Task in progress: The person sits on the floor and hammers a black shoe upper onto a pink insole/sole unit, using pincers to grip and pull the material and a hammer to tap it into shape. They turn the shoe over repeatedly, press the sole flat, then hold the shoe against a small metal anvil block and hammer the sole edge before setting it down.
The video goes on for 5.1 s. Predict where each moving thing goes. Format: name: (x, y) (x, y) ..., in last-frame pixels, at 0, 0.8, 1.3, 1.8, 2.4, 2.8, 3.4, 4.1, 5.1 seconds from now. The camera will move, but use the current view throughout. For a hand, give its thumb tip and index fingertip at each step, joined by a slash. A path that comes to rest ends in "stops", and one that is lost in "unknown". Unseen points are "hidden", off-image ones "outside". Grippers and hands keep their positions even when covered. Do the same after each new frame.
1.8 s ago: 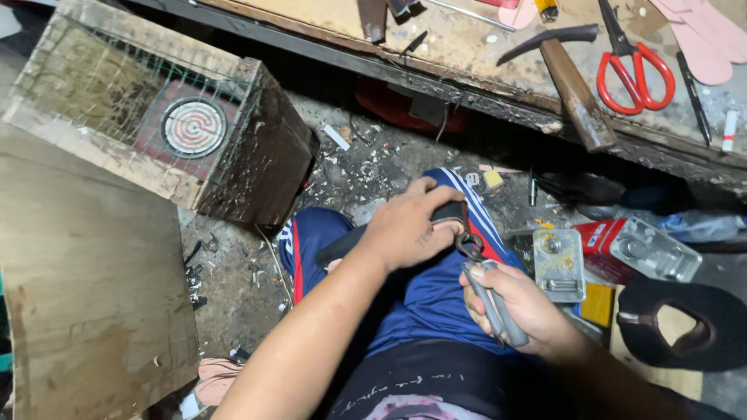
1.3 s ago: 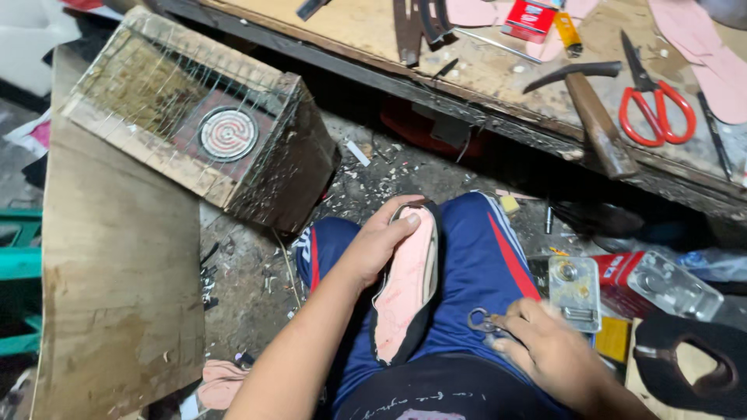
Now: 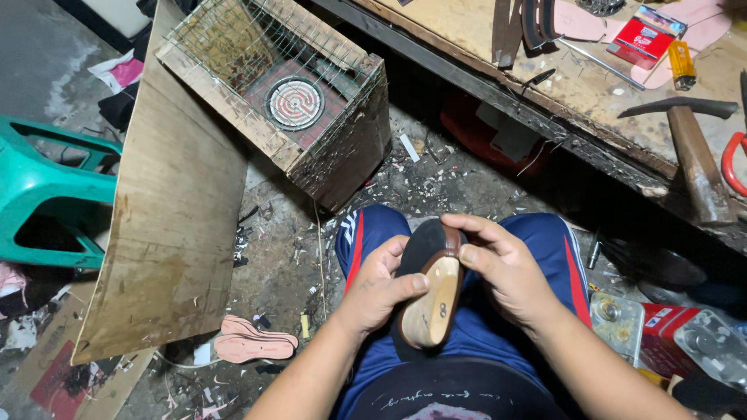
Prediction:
black shoe with pink insole on a last: (427, 286) (417, 284) (447, 260) (460, 232) (454, 222) (455, 219) (465, 218) (446, 243) (447, 233)
gray-handled metal pincers: hidden hidden (563, 358) (563, 358) (563, 358) (563, 358) (563, 358) (462, 296) (448, 286)
left hand: (426, 280)/(429, 252) (416, 287)/(406, 257) (369, 279)/(358, 275) (413, 215)/(405, 194) (424, 204)/(422, 189) (428, 196)/(428, 187) (415, 198)/(417, 187) (405, 274)/(418, 238) (402, 269)/(414, 231)
right hand: (464, 253)/(448, 224) (456, 255)/(446, 214) (478, 283)/(447, 261) (488, 225)/(474, 205) (440, 196)/(435, 181) (436, 182)/(436, 178) (528, 271)/(551, 269) (452, 317)/(441, 294) (450, 305)/(464, 294)

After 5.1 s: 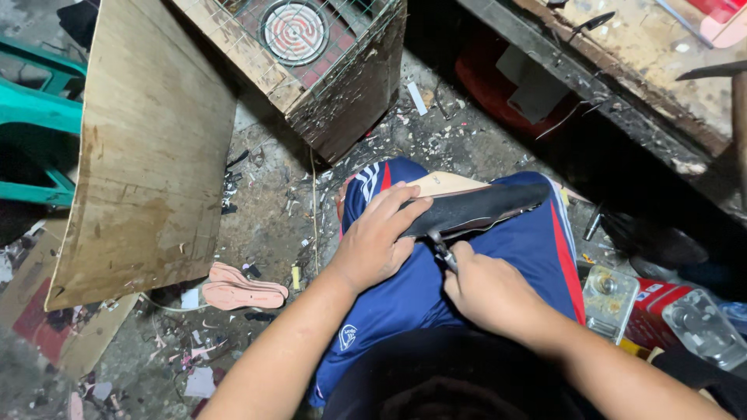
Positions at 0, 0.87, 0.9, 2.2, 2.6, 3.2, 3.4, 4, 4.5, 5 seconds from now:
black shoe with pink insole on a last: (461, 207) (471, 203) (471, 203) (489, 205) (499, 191) (504, 193) (507, 193) (508, 197) (489, 207) (496, 198)
gray-handled metal pincers: (448, 258) (485, 242) (485, 242) (519, 241) (510, 251) (521, 258) (522, 241) (549, 326) stops
wooden-handled hammer: (739, 117) (739, 117) (739, 117) (739, 117) (739, 117) (739, 117) (739, 117) (739, 117) outside (560, 204)
left hand: (407, 240)/(426, 201) (439, 230)/(446, 187) (439, 231)/(446, 187) (472, 224)/(478, 185) (500, 201)/(496, 175) (510, 205)/(494, 181) (517, 208)/(498, 182) (521, 218)/(497, 191) (452, 236)/(461, 185) (461, 203)/(473, 177)
right hand: (451, 279)/(466, 269) (503, 259)/(505, 233) (503, 258)/(505, 232) (518, 261)/(512, 234) (500, 257)/(485, 234) (513, 255)/(502, 252) (517, 250)/(520, 241) (623, 242)/(654, 217) (728, 204)/outside (558, 236)/(589, 237)

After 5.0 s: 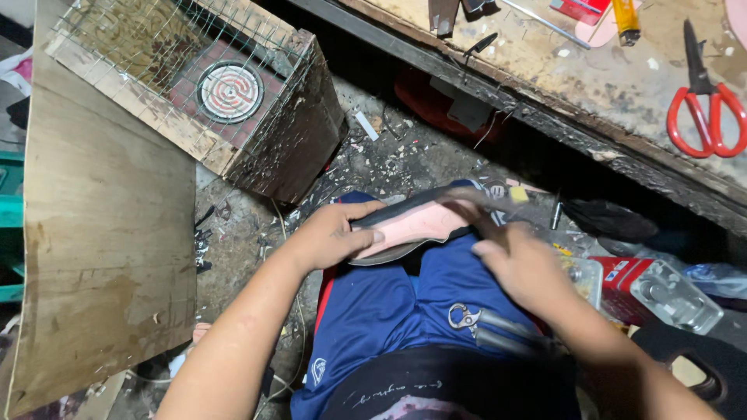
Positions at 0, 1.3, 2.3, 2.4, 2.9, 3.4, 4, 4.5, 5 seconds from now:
black shoe with pink insole on a last: (414, 226) (404, 230) (421, 212) (412, 211) (399, 242) (409, 249) (401, 255) (400, 256) (399, 245)
gray-handled metal pincers: (497, 330) (497, 330) (497, 330) (497, 330) (497, 330) (499, 305) (481, 293) (477, 279) (466, 273)
wooden-handled hammer: (481, 217) (453, 225) (647, 110) (645, 111) (644, 121) stops
left hand: (380, 238)/(391, 209) (371, 253)/(379, 211) (418, 197)/(406, 163) (383, 203)/(370, 175) (381, 264)/(367, 224) (435, 265)/(434, 229) (425, 272)/(430, 239) (429, 272)/(428, 236) (423, 257)/(421, 223)
right hand: (484, 248)/(515, 242) (455, 268)/(476, 258) (630, 147)/(676, 121) (620, 158)/(663, 126) (465, 268)/(473, 228) (491, 325)/(502, 312) (479, 314)/(482, 286) (475, 295)/(495, 287) (476, 297)/(489, 286)

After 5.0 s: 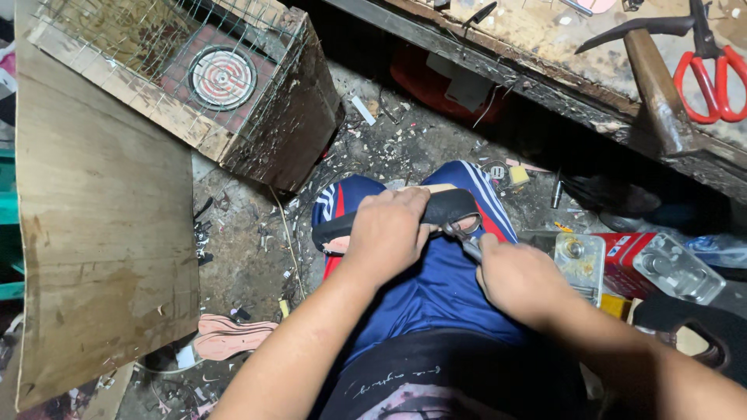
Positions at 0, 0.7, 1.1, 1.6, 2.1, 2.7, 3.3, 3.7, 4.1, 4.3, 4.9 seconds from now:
black shoe with pink insole on a last: (403, 217) (406, 208) (398, 213) (397, 227) (389, 228) (379, 212) (387, 226) (390, 224) stops
gray-handled metal pincers: (470, 245) (477, 252) (489, 248) (419, 266) (424, 267) (414, 273) (398, 268) (395, 264) (405, 259) (408, 266) (411, 263)
left hand: (427, 228)/(425, 194) (434, 213)/(413, 208) (429, 225)/(414, 190) (368, 266)/(368, 216) (391, 277)/(376, 230) (366, 261)/(368, 221) (367, 256)/(376, 227) (372, 252)/(374, 220) (377, 255)/(375, 218) (376, 257)/(374, 221) (376, 260)/(388, 229)
right hand: (481, 267)/(494, 256) (484, 274)/(482, 223) (483, 265)/(487, 225) (417, 288)/(410, 269) (441, 287)/(431, 241) (393, 274)/(389, 266) (405, 287)/(410, 267) (408, 287)/(416, 267) (411, 278)/(421, 260) (417, 282)/(427, 270) (419, 276)/(431, 266)

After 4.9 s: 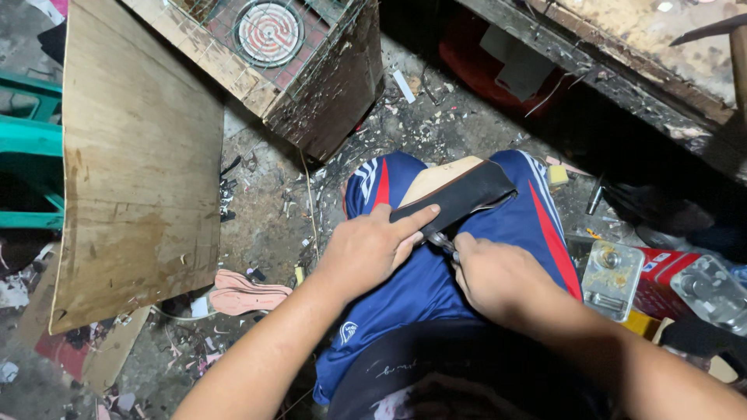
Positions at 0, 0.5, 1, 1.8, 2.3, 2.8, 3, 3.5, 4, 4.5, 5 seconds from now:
black shoe with pink insole on a last: (439, 199) (442, 196) (445, 192) (448, 194) (449, 195) (449, 186) (448, 183) (454, 182) (448, 203) (450, 209) (440, 203)
gray-handled metal pincers: (449, 250) (454, 233) (458, 230) (470, 231) (471, 229) (482, 212) (477, 218) (545, 290) (535, 302) stops
wooden-handled hammer: (739, 77) (739, 77) (739, 77) (739, 77) (739, 77) (739, 77) (739, 77) (739, 77) outside (597, 236) (495, 226)
left hand: (417, 241)/(435, 210) (424, 230)/(437, 197) (430, 220)/(442, 187) (438, 218)/(447, 179) (441, 221)/(450, 182) (447, 210)/(451, 171) (455, 199)/(441, 161) (468, 196)/(431, 174) (418, 236)/(420, 205) (417, 227)/(427, 210) (410, 226)/(415, 209)
right hand: (457, 264)/(469, 255) (472, 248)/(472, 224) (476, 240)/(477, 224) (489, 244)/(488, 220) (485, 240)/(487, 233) (497, 227)/(500, 217) (493, 231)/(493, 223) (534, 314)/(515, 270) (733, 105)/outside (546, 242)/(552, 224) (486, 255)/(500, 225)

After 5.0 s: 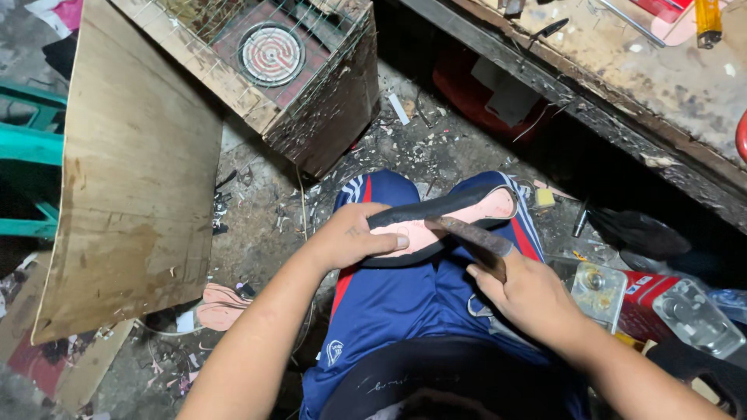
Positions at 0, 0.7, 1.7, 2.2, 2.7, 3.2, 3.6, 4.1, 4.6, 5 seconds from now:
black shoe with pink insole on a last: (430, 224) (428, 224) (412, 193) (414, 204) (412, 209) (427, 204) (391, 190) (440, 221) (452, 227) (445, 231)
wooden-handled hammer: (481, 247) (447, 234) (435, 221) (436, 216) (431, 212) (486, 192) (709, 103) (734, 120) stops
left hand: (400, 246)/(405, 229) (402, 245)/(404, 227) (384, 226)/(379, 183) (380, 246)/(371, 207) (380, 249)/(374, 207) (378, 251)/(379, 207) (367, 232)/(366, 214) (399, 261)/(412, 241) (437, 292)/(411, 248) (426, 291)/(401, 244)
right hand: (473, 276)/(487, 247) (453, 266)/(470, 244) (448, 255)/(451, 222) (455, 258)/(455, 207) (452, 255)/(450, 206) (496, 228)/(500, 181) (698, 140)/(728, 97) (607, 160)/(618, 135) (501, 212)/(476, 201) (494, 221)/(468, 208)

